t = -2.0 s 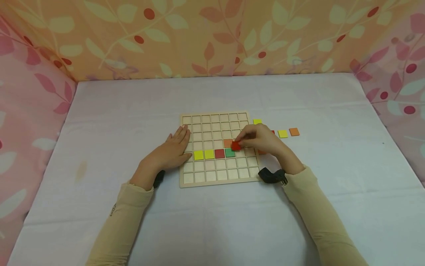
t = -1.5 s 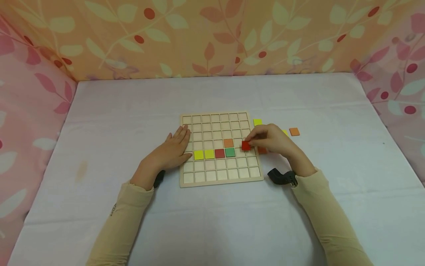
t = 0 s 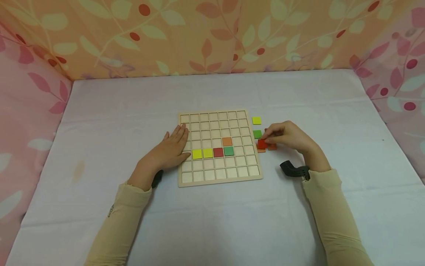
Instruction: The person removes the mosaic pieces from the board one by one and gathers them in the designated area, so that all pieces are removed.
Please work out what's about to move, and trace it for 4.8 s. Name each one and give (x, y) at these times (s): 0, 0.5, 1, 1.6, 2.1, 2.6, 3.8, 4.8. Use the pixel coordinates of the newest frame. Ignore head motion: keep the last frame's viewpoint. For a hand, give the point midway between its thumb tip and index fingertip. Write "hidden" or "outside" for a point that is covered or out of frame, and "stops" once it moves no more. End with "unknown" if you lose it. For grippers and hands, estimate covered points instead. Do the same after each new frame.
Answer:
red square tile: (262, 144) (267, 144) (272, 143) (280, 142) (283, 143) stops
right hand: (264, 141) (269, 140) (274, 139) (281, 138) (285, 139) (287, 139) (285, 136) (242, 139)

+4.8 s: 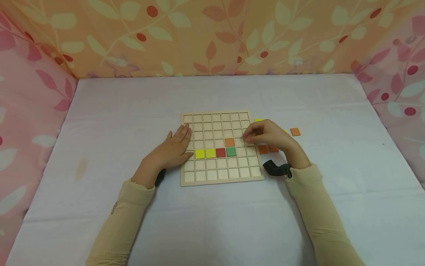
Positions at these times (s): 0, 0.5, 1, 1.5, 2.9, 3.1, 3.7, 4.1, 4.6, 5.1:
orange square tile: (229, 143) (229, 143) (229, 142) (229, 142) (230, 143) (230, 142) (236, 142) (246, 142) (254, 140) (262, 140)
right hand: (245, 140) (231, 141) (231, 139) (230, 141) (232, 140) (231, 140) (237, 139) (247, 139) (256, 137) (264, 137)

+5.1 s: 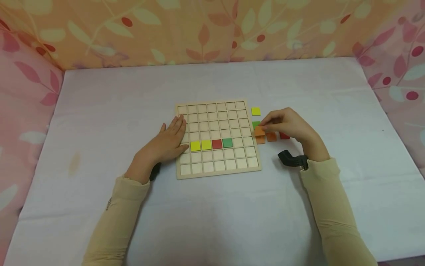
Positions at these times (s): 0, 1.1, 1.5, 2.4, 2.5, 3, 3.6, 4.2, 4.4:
orange square tile: (259, 131) (272, 129) (277, 128) (289, 127) (290, 127) (295, 129) stops
right hand: (261, 128) (274, 126) (278, 125) (290, 123) (292, 123) (298, 125) stops

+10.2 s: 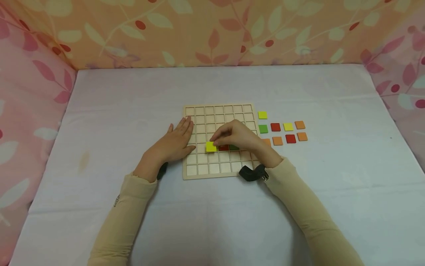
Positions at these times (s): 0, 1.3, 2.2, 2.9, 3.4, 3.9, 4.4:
yellow square tile: (211, 147) (243, 153) (260, 155) (272, 154) stops
right hand: (211, 143) (243, 150) (261, 152) (272, 151) (271, 152) (272, 151) (270, 149)

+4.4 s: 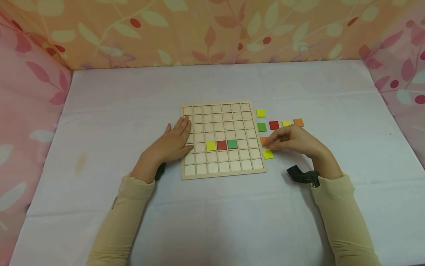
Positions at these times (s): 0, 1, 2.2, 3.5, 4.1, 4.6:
right hand: (268, 148) (235, 145) (212, 143) (212, 144) (212, 142) (214, 141)

